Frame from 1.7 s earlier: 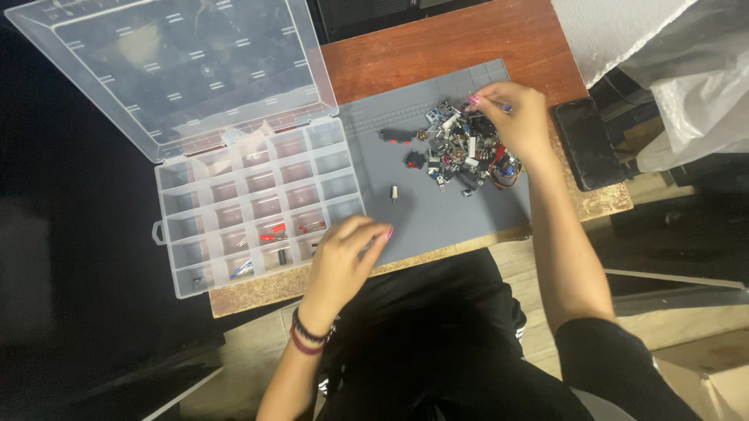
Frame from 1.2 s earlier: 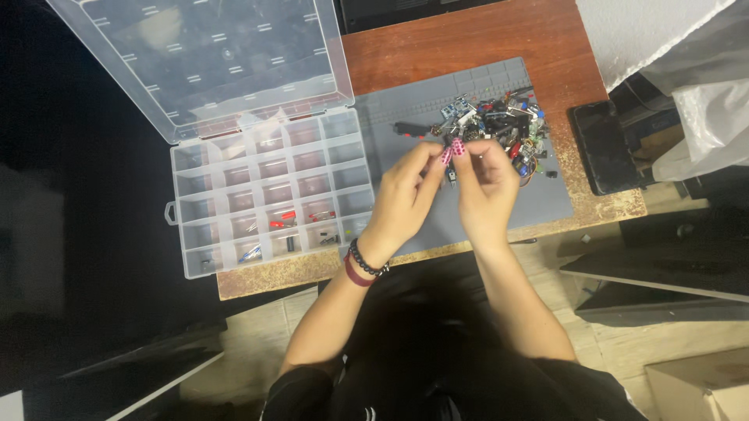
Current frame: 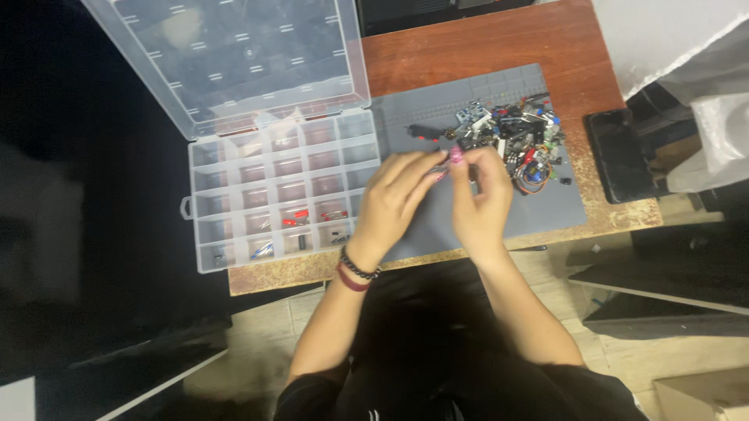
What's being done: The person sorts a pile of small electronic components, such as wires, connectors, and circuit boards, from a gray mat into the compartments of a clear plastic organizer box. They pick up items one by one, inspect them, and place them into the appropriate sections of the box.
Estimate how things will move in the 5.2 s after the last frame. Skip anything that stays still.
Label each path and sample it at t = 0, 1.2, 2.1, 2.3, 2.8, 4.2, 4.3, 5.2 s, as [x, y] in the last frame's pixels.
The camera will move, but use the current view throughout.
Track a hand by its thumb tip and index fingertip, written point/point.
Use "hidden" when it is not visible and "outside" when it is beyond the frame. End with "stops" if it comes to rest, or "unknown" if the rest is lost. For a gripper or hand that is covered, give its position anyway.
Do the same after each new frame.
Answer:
small LED with thin wire legs: [448, 161] [446, 160] [434, 163] [433, 162] [443, 160] [442, 170] [438, 169] [428, 191]
left hand: [438, 175]/[446, 155] [433, 159]/[438, 166] [423, 158]/[427, 167] [408, 144]/[416, 151] [431, 167]/[438, 150] [433, 178]/[441, 166] [430, 175]/[435, 165] [425, 196]/[431, 190]
right hand: [458, 154]/[455, 167] [457, 153]/[448, 165] [449, 160]/[442, 178] [452, 157]/[443, 173] [459, 153]/[452, 176] [446, 171]/[429, 188] [447, 169]/[432, 190] [435, 184]/[433, 184]

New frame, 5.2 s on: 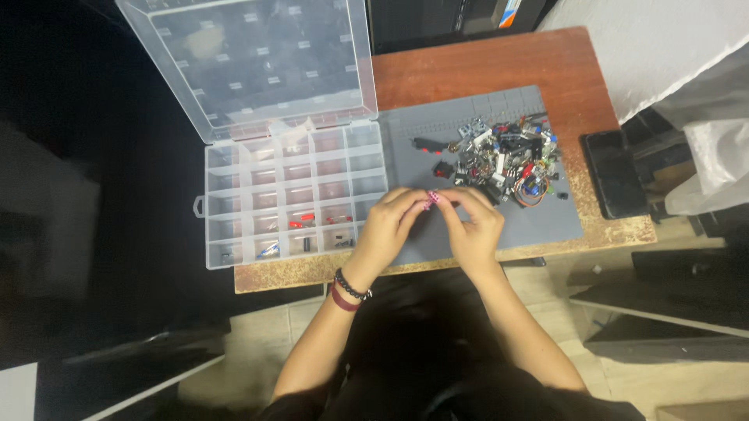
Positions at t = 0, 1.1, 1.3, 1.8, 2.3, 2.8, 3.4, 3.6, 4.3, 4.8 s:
small LED with thin wire legs: [429, 200] [338, 216] [336, 217] hidden hidden hidden hidden hidden hidden hidden
tiny pale component with metal leads: hidden hidden hidden hidden hidden hidden hidden [494, 124] [457, 143] [436, 173]
left hand: [426, 204]/[433, 199] [331, 220]/[330, 215] [332, 220]/[327, 213] [334, 222]/[326, 218] [387, 251]/[386, 249] [381, 249]/[380, 246] [382, 247]/[381, 246] [383, 248]/[382, 247] [400, 174]/[406, 173] [429, 180]/[432, 186]
right hand: [437, 193]/[434, 193] [489, 186]/[491, 188] [518, 175]/[517, 175] [505, 97]/[510, 103] [516, 121]/[511, 114] [514, 119]/[508, 119] [518, 119]/[503, 114] [519, 119]/[504, 116] [463, 146]/[449, 157] [444, 175]/[429, 187]

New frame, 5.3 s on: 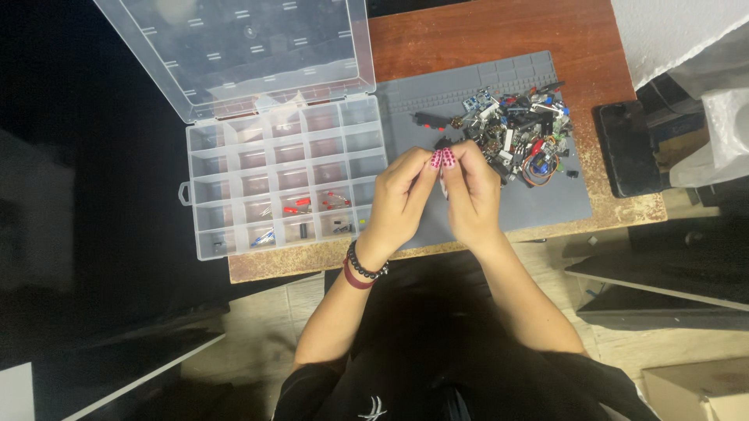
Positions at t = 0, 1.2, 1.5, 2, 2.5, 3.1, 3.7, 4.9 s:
tiny pale component with metal leads: [442, 154] [439, 173] [427, 182] [404, 188] [433, 172] [409, 171] [421, 199] [254, 199]
left hand: [434, 158]/[442, 176] [435, 184]/[439, 203] [420, 190]/[425, 207] [397, 191]/[402, 201] [430, 184]/[434, 192] [391, 170]/[409, 167] [417, 207]/[425, 205] [252, 201]/[248, 198]
right hand: [452, 158]/[440, 173] [444, 175]/[435, 193] [434, 184]/[430, 168] [435, 188]/[424, 191] [441, 171]/[435, 200] [462, 176]/[458, 182] [429, 200]/[426, 208] [456, 188]/[452, 198]

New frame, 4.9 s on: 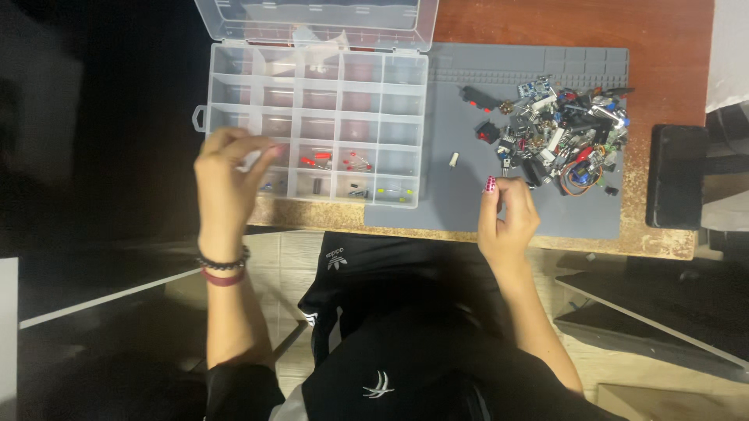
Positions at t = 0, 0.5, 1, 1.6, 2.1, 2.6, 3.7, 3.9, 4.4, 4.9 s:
small black chip with metal pins: hidden hidden hidden hidden hidden [527, 185] [494, 170] [470, 181] [482, 189] [483, 188]
left hand: [275, 147]/[272, 143] [274, 153]/[272, 148] [276, 153]/[275, 146] [291, 170]/[287, 157] [299, 174]/[299, 175] [453, 269]/[452, 269] [450, 208]/[458, 204] [457, 178]/[470, 183] [474, 184]/[484, 196] [475, 188]/[474, 206]
right hand: [496, 183]/[487, 192] [525, 191]/[514, 201] [535, 196]/[525, 205] [539, 201]/[526, 211] [582, 192]/[579, 196] [512, 184]/[523, 174] [491, 175]/[497, 171] [471, 193]/[481, 192] [475, 201]/[482, 201] [487, 186]/[480, 203]

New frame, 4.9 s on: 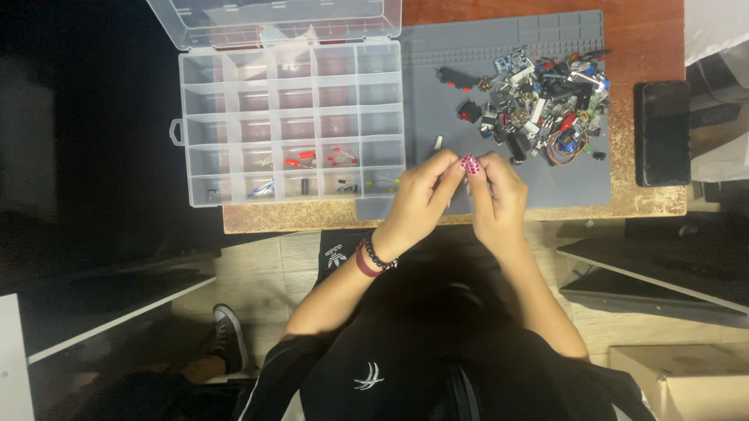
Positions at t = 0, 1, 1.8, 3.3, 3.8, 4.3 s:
small black chip with metal pins: [468, 164] [467, 169] [465, 174] [445, 168] [456, 182] [333, 116]
left hand: [460, 165]/[461, 183] [454, 173]/[455, 179] [452, 176]/[459, 196] [440, 177]/[444, 184] [450, 193]/[449, 202] [329, 123]/[332, 124]
right hand: [472, 162]/[467, 180] [485, 155]/[468, 187] [477, 160]/[459, 191] [496, 156]/[481, 184] [456, 175]/[459, 200] [508, 142]/[507, 163]

